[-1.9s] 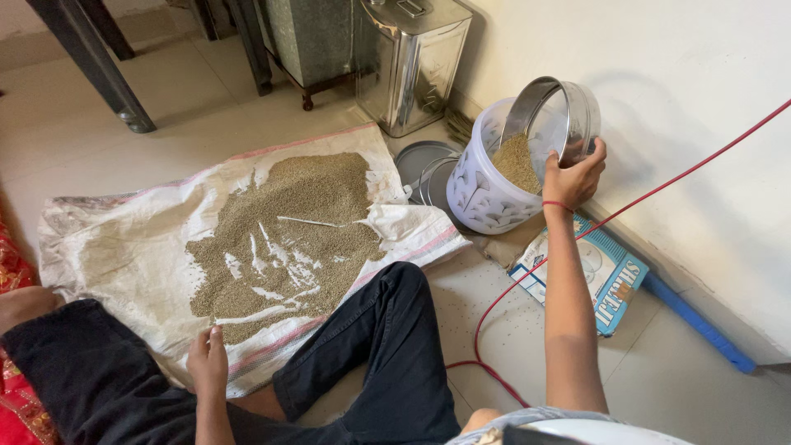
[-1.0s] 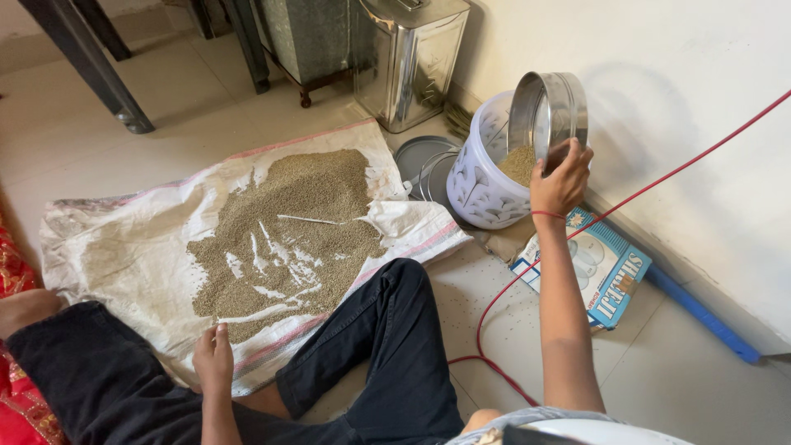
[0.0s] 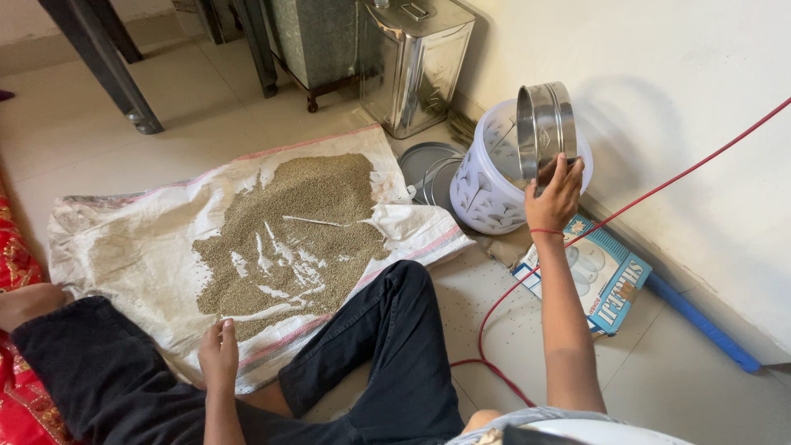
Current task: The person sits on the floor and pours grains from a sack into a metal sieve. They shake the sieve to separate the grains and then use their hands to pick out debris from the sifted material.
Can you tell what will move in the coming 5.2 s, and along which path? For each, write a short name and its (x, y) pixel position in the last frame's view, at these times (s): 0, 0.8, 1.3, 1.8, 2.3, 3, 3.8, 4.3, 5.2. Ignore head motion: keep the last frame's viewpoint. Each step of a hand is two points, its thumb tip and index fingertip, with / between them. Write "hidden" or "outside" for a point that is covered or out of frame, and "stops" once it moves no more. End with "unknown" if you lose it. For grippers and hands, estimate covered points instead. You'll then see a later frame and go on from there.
round metal sieve: (546, 130) (539, 132) (543, 134) (551, 133) (547, 130) (548, 121) (516, 111) (210, 249) outside
left hand: (228, 323)/(226, 320) (229, 325)/(227, 324) (230, 327)/(228, 325) (229, 327)/(226, 326) (233, 324)/(230, 323) (218, 320)/(217, 320) (219, 316)/(219, 314) (156, 314)/(153, 284) outside
right hand: (532, 182)/(563, 154) (522, 183)/(551, 163) (526, 186)/(555, 157) (534, 182)/(569, 161) (537, 180)/(575, 156) (536, 184)/(571, 159) (519, 172)/(526, 149) (277, 258)/(275, 247) (168, 421)/(178, 387)

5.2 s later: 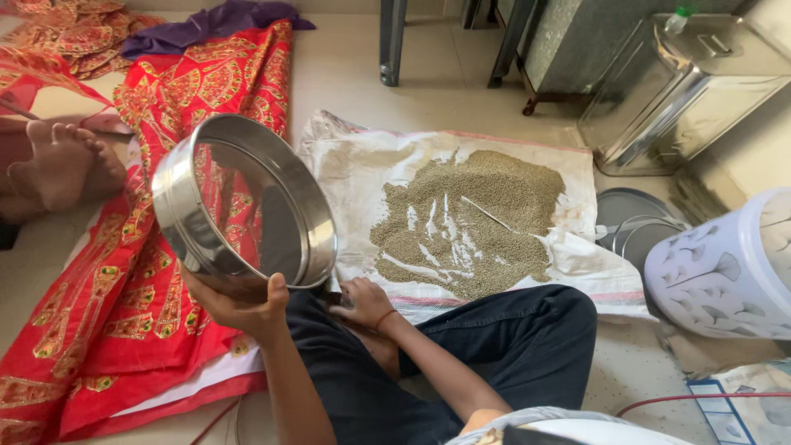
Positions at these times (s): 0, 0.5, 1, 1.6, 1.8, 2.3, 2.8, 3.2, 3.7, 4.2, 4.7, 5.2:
round metal sieve: (245, 204) (232, 234) (304, 127) (486, 124) (481, 118) (341, 179) (225, 228) (195, 239) (215, 276) (259, 311) (283, 289) (272, 298)
white woven sack: (451, 222) (463, 231) (471, 234) (456, 225) (452, 223) (489, 219) (492, 178) (486, 150) (477, 198) (485, 216) (501, 215) (481, 234)
left hand: (276, 275)/(181, 260) (244, 338)/(150, 304) (357, 223)/(246, 185) (486, 207)/(500, 145) (482, 207)/(509, 150) (420, 304)/(318, 291) (341, 320)/(211, 341) (309, 330)/(181, 362) (317, 357)/(142, 366) (385, 267)/(261, 227) (412, 206)/(320, 150) (394, 225)/(308, 181)
right hand: (334, 310)/(345, 289) (358, 247)/(359, 248) (364, 265)/(366, 260) (374, 273)/(376, 268) (372, 275)/(374, 269) (440, 207)/(437, 209) (495, 116)/(497, 113) (522, 72)/(525, 73) (460, 128)/(455, 132) (451, 206)/(450, 198) (481, 236)/(478, 234) (385, 266)/(382, 247)

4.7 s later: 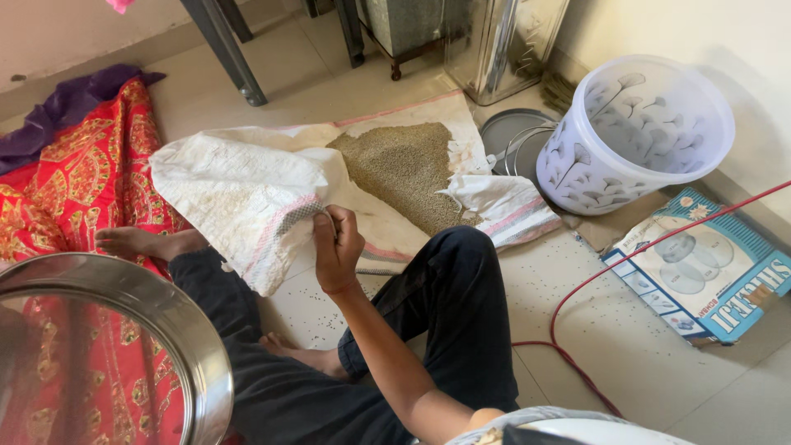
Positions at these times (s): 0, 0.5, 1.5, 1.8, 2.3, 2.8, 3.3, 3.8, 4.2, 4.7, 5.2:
round metal sieve: (99, 358) (107, 369) (313, 173) (307, 155) (314, 130) (327, 126) (319, 129) (315, 132) (312, 135) (301, 136) (269, 196)
white woven sack: (346, 189) (349, 211) (362, 212) stops
pile of grains: (404, 167) (404, 167) (404, 167) (404, 167) (404, 167) (396, 115) (403, 123) (406, 136) (406, 148) (398, 157) (395, 159)
left hand: (230, 219)/(85, 208) (232, 243)/(106, 240) (339, 217)/(293, 181) (317, 186)/(263, 167) (335, 158)/(288, 124) (348, 150)/(305, 119) (341, 149)/(303, 116) (320, 148)/(297, 116) (313, 144)/(289, 117) (303, 157)/(274, 127) (260, 224)/(225, 219)
right hand: (320, 219)/(321, 217) (243, 284)/(238, 266) (374, 203)/(375, 204) (411, 154)/(426, 143) (405, 152)/(418, 144) (406, 148)/(410, 146) (364, 162)/(362, 151) (352, 161)/(353, 156) (331, 158)/(324, 160) (328, 173)/(338, 166) (354, 181)/(356, 176)

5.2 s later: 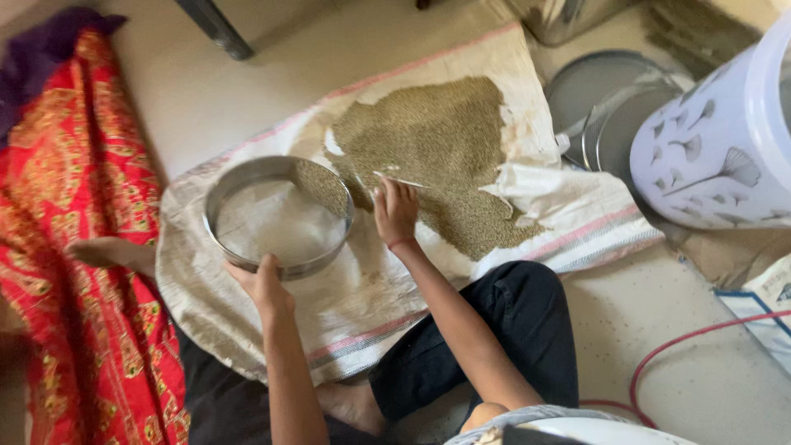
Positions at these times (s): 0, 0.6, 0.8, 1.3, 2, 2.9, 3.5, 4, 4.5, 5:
round metal sieve: (278, 216) (311, 264) (284, 258) (332, 262) (364, 236) (368, 235) (384, 211) (384, 210) (372, 226) (380, 236)
white woven sack: (389, 210) (389, 210) (389, 210) (389, 210) (389, 210) (374, 235) (340, 287) (366, 225) stops
left hand: (272, 257)/(232, 251) (297, 325)/(275, 306) (294, 327)/(272, 315) (307, 319)/(272, 289) (283, 283)/(265, 271) (191, 376)/(189, 375) (145, 424)/(98, 439) (334, 309)/(303, 290) (336, 297)/(303, 281) (300, 291)/(275, 285)
right hand: (379, 187)/(381, 177) (396, 264)/(395, 222) (417, 239)/(414, 217) (401, 256)/(396, 227) (420, 232)/(420, 230) (422, 235)/(424, 232) (442, 220)/(443, 218) (440, 222)/(442, 221) (434, 224)/(436, 222) (434, 223)/(434, 222)

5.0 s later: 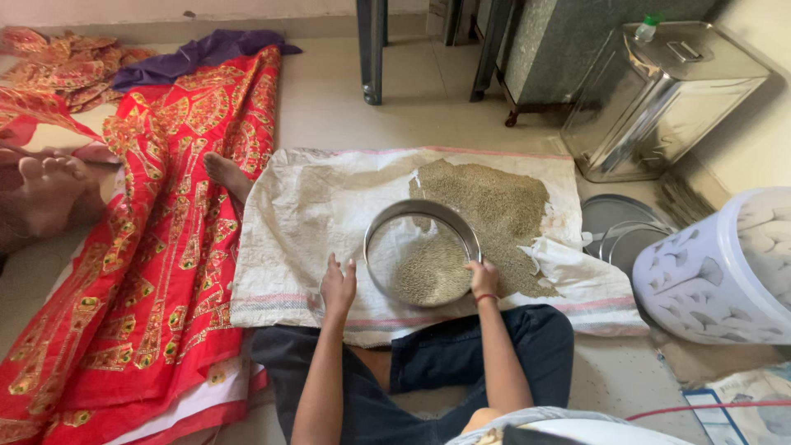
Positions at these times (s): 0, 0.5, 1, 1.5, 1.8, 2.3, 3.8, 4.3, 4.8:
round metal sieve: (423, 253) (415, 250) (426, 233) (423, 230) (422, 233) (415, 236) (410, 275) stops
left hand: (350, 262)/(329, 253) (349, 259)/(337, 252) (348, 259)/(337, 251) (350, 259)/(341, 251) (349, 256)/(339, 249) (348, 257)/(337, 248) (356, 267)/(354, 266) (358, 270)/(358, 256) (358, 267)/(357, 259)
right hand: (468, 258)/(467, 260) (461, 257)/(460, 261) (468, 254)/(468, 255) (464, 253)/(464, 256) (465, 255)/(465, 257) (458, 255)/(459, 257) (391, 268)/(381, 270) (400, 251)/(395, 242) (423, 309)/(426, 322)

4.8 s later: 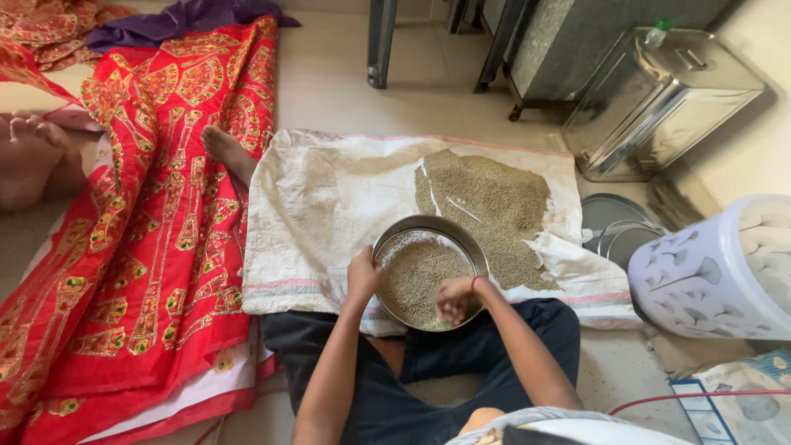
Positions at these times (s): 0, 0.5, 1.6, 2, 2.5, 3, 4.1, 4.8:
round metal sieve: (429, 273) (431, 272) (432, 270) (431, 270) (428, 268) (417, 277) (407, 281) (401, 279)
left hand: (375, 260)/(373, 252) (378, 260)/(378, 246) (377, 260)/(377, 244) (379, 257)/(380, 245) (376, 254)/(375, 241) (369, 253)/(368, 239) (423, 291)/(427, 280) (436, 290)/(440, 294)
right hand: (439, 303)/(442, 317) (434, 237)/(428, 237) (386, 263)/(381, 277) (447, 248)/(454, 249) (412, 274)/(420, 277) (466, 265)/(473, 261) (462, 272)/(464, 269) (457, 269)/(457, 266)

